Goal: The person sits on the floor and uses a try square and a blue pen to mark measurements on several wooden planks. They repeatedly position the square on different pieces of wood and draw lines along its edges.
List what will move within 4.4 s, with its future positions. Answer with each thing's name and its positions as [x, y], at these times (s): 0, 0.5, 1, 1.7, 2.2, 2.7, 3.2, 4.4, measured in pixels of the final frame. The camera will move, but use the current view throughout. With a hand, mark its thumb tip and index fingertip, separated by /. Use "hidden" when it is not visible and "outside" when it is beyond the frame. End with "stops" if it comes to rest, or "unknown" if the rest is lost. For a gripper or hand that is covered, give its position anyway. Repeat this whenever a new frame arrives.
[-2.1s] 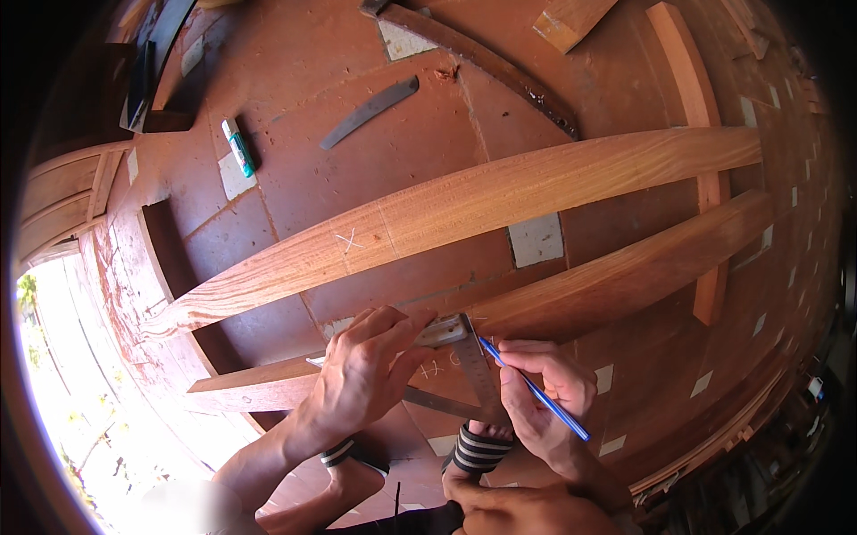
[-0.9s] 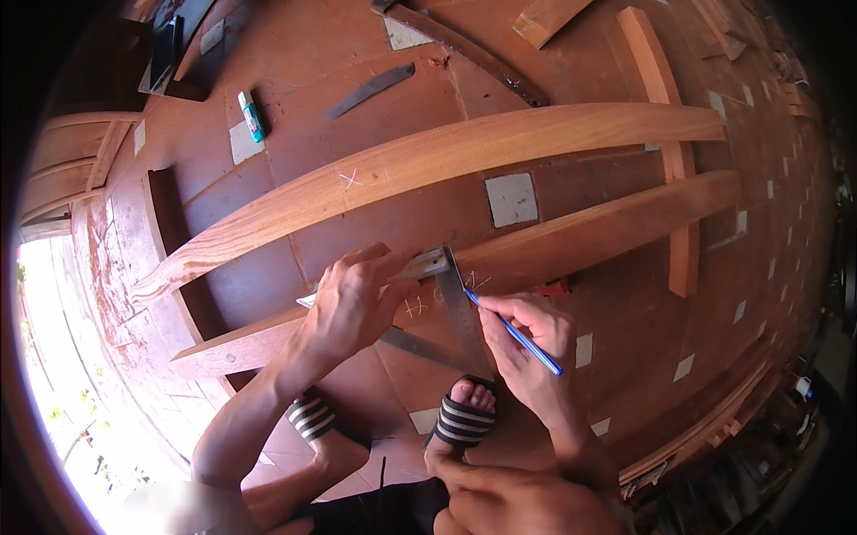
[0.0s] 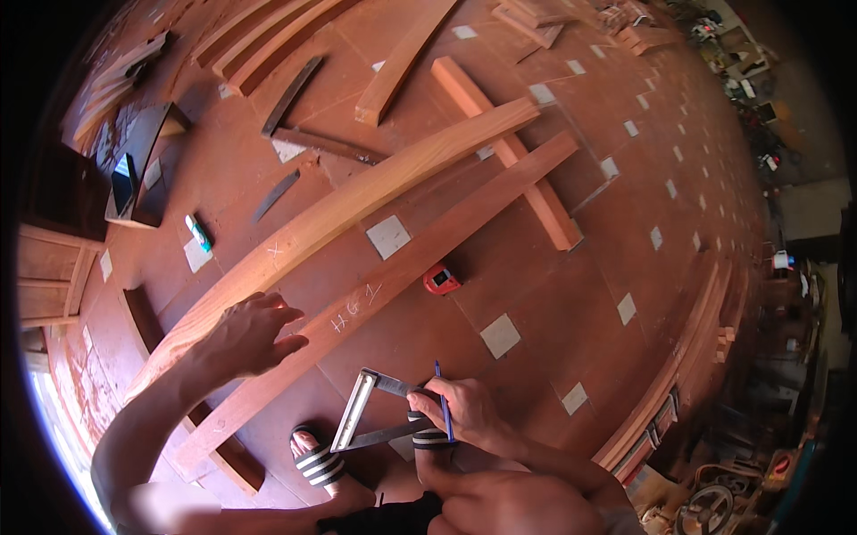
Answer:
metal triangular try square: [378, 408] [425, 374] [442, 268] [457, 250] [467, 240] [467, 239] [467, 242] [484, 225]
blue pen: [445, 403] [518, 376] [517, 278] [545, 211] [518, 223] [513, 221] [534, 243] [526, 207]
left hand: [303, 343]/[299, 313] [305, 302]/[306, 281] [411, 279]/[407, 250] [421, 253]/[416, 232] [433, 249]/[428, 223] [434, 251]/[428, 221] [431, 251]/[426, 224] [451, 233]/[446, 207]
right hand: [411, 398]/[422, 397] [468, 370]/[490, 371] [475, 275]/[493, 281] [541, 202]/[516, 209] [496, 223]/[493, 218] [493, 223]/[489, 216] [514, 246]/[511, 241] [506, 208]/[504, 200]

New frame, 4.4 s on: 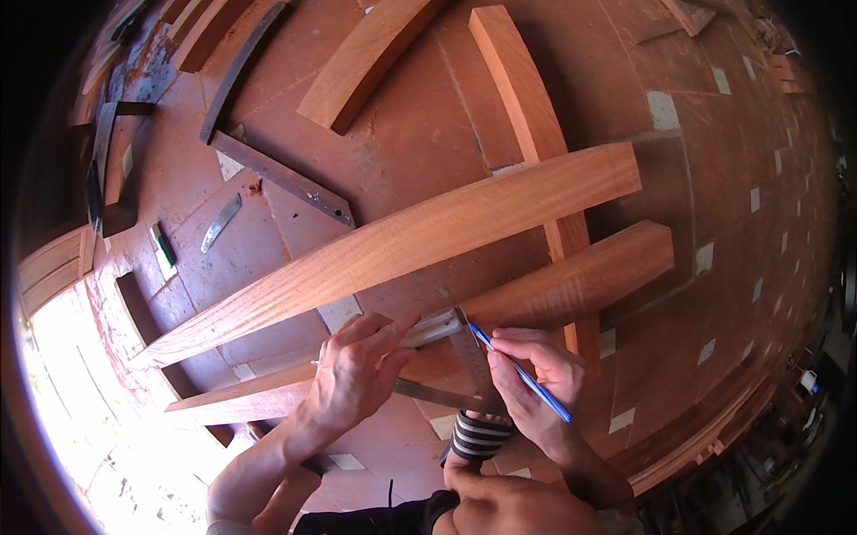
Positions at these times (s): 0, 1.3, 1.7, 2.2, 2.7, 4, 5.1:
metal triangular try square: [455, 358] [458, 368] [515, 371] [549, 366] [551, 365] [543, 356] [506, 380]
blue pen: [520, 372] [659, 298] [621, 356] [625, 380] [611, 380] [611, 372] [571, 414]
long wooden plank with white lettering: [412, 356] [414, 355] [345, 405] [356, 404] [356, 404] [356, 404] [351, 385]
left hand: [405, 355]/[412, 314] [410, 356]/[417, 316] [472, 360]/[481, 325] [508, 361]/[519, 324] [505, 361]/[518, 325] [504, 344]/[514, 315] [448, 306]/[432, 318]
right hand: [494, 356]/[496, 344] [655, 258]/[640, 262] [611, 328]/[598, 319] [609, 362]/[606, 349] [590, 364]/[595, 351] [594, 358]/[596, 348] [557, 392]/[549, 395]

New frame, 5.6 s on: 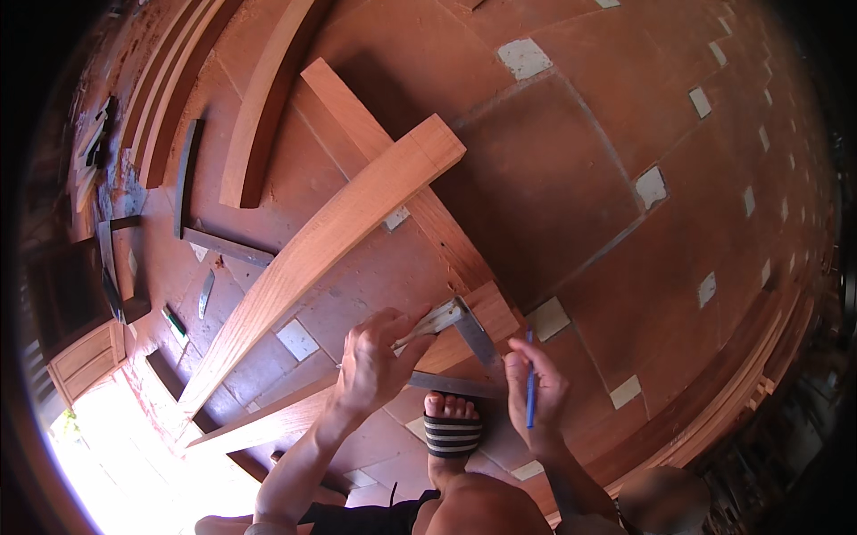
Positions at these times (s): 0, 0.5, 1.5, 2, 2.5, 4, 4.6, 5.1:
metal triangular try square: [453, 348] [461, 347] [464, 347] [465, 347] [376, 372] [348, 408] [345, 409] [331, 417]
blue pen: [530, 379] [531, 361] [530, 366] [531, 348] [534, 384] [380, 415] [405, 434] [378, 427]
left hand: [427, 342]/[424, 308] [430, 344]/[428, 309] [430, 343]/[427, 310] [431, 338]/[430, 304] [341, 360]/[337, 327] [325, 399]/[321, 373] [322, 398]/[316, 371] [309, 409]/[305, 383]
right hand: [509, 352]/[511, 342] [506, 342]/[505, 330] [504, 348]/[505, 337] [499, 333]/[501, 321] [498, 361]/[503, 352] [365, 401]/[357, 393] [386, 427]/[381, 419] [361, 416]/[351, 407]

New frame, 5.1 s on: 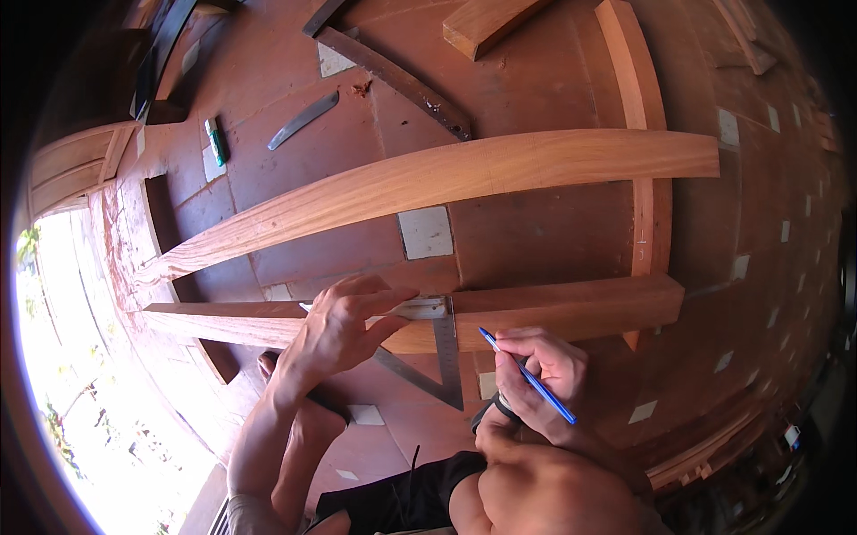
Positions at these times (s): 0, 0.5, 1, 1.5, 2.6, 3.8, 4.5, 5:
metal triangular try square: [431, 345] [432, 344] [433, 346] [432, 341] [428, 341] [433, 343] [238, 336] [257, 334]
blue pen: [528, 376] [506, 369] [505, 366] [549, 390] [480, 384] [488, 410] [483, 510] [302, 413]
left hand: [399, 325]/[411, 291] [401, 326]/[413, 292] [404, 326]/[418, 292] [404, 323]/[417, 288] [395, 327]/[412, 292] [395, 324]/[414, 291] [220, 311]/[227, 286] [244, 314]/[249, 293]
right hand: [497, 358]/[502, 344] [479, 349]/[480, 335] [478, 346]/[480, 334] [526, 360]/[532, 349] [462, 360]/[468, 350] [472, 389]/[475, 384] [474, 481]/[464, 473] [295, 392]/[291, 381]

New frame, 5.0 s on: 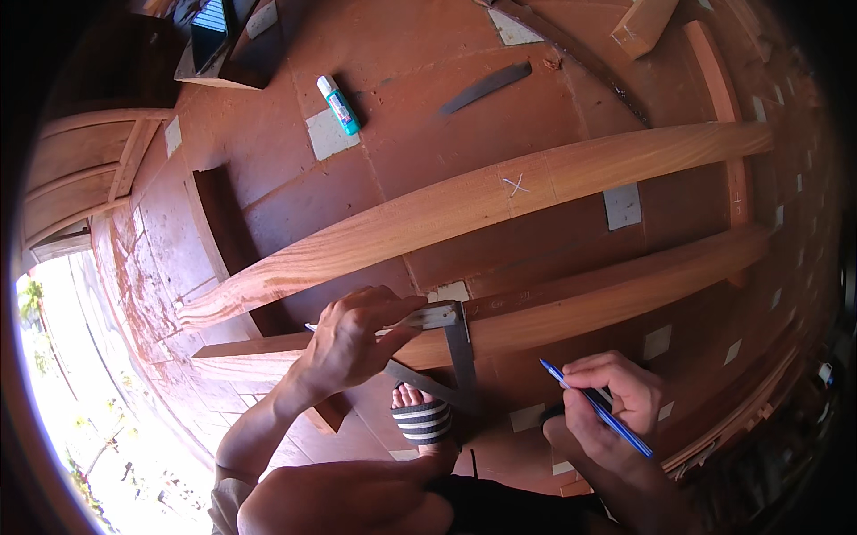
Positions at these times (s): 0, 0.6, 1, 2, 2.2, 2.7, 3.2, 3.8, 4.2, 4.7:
metal triangular try square: [442, 350] [461, 353] [461, 354] [459, 352] [458, 350] [484, 346] [494, 343] [495, 344] [496, 345] [347, 287]
blue pen: [596, 407] [528, 377] [525, 374] [518, 377] [526, 409] [578, 389] [555, 372] [552, 369] [640, 364] [612, 143]
long wooden plank marked with an X: [522, 183] [522, 183] [522, 183] [522, 183] [522, 183] [522, 183] [522, 183] [522, 183] [522, 183] [517, 164]
left hand: [413, 329]/[421, 298] [424, 339]/[434, 301] [425, 339]/[435, 301] [423, 337]/[433, 301] [423, 337]/[433, 301] [449, 334]/[460, 296] [457, 334]/[470, 296] [457, 334]/[470, 296] [463, 328]/[475, 288] [335, 261]/[311, 224]
right hand: [566, 392]/[570, 378] [502, 357]/[503, 346] [501, 355]/[501, 345] [496, 358]/[498, 350] [501, 382]/[505, 378] [554, 365]/[556, 356] [527, 353]/[532, 341] [528, 353]/[533, 344] [619, 330]/[625, 311] [601, 168]/[600, 113]

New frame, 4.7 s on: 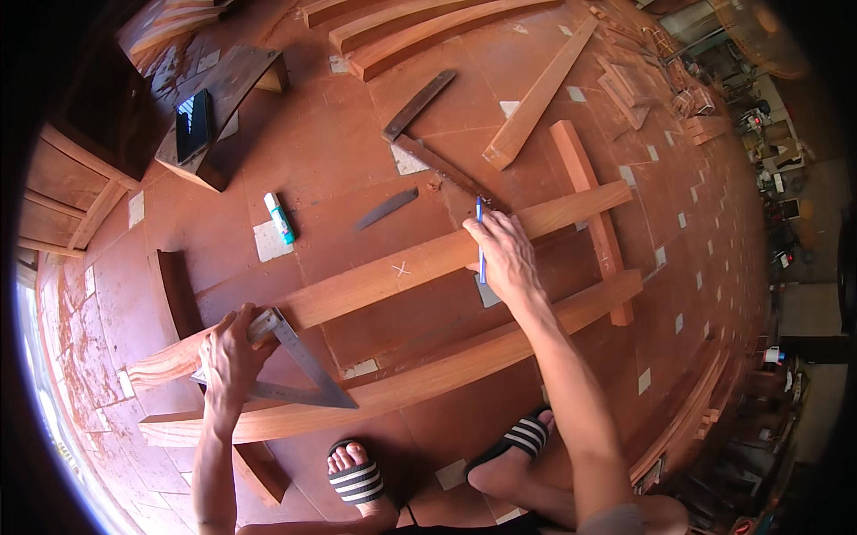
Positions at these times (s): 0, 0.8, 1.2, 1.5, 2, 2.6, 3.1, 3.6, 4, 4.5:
metal triangular try square: [284, 364] [229, 406] [252, 418] [260, 414] [286, 409] [288, 409] [289, 407] [297, 403] [311, 397] [311, 397]
blue pen: [481, 241] [462, 355] [516, 297] [488, 326] [339, 416] [338, 416] [336, 418] [366, 426] [364, 409] [358, 405]
long wooden plank with white lettering: [428, 376] [432, 369] [438, 334] [420, 320] stops
long wooden plank marked with an X: [408, 266] [397, 245] stops
left hand: [274, 343]/[256, 311] [195, 370]/[191, 358] [222, 394]/[218, 367] [240, 396]/[238, 367] [272, 399]/[271, 365] [273, 400]/[274, 366] [273, 399]/[273, 367] [279, 394]/[280, 362] [294, 391]/[294, 358] [293, 393]/[295, 359]
right hand: [474, 261]/[469, 220] [462, 363]/[443, 351] [518, 313]/[494, 286] [464, 347]/[459, 309] [323, 411]/[322, 395] [323, 414]/[320, 399] [322, 419]/[319, 403] [346, 421]/[342, 409] [340, 400]/[342, 390] [340, 399]/[338, 388]

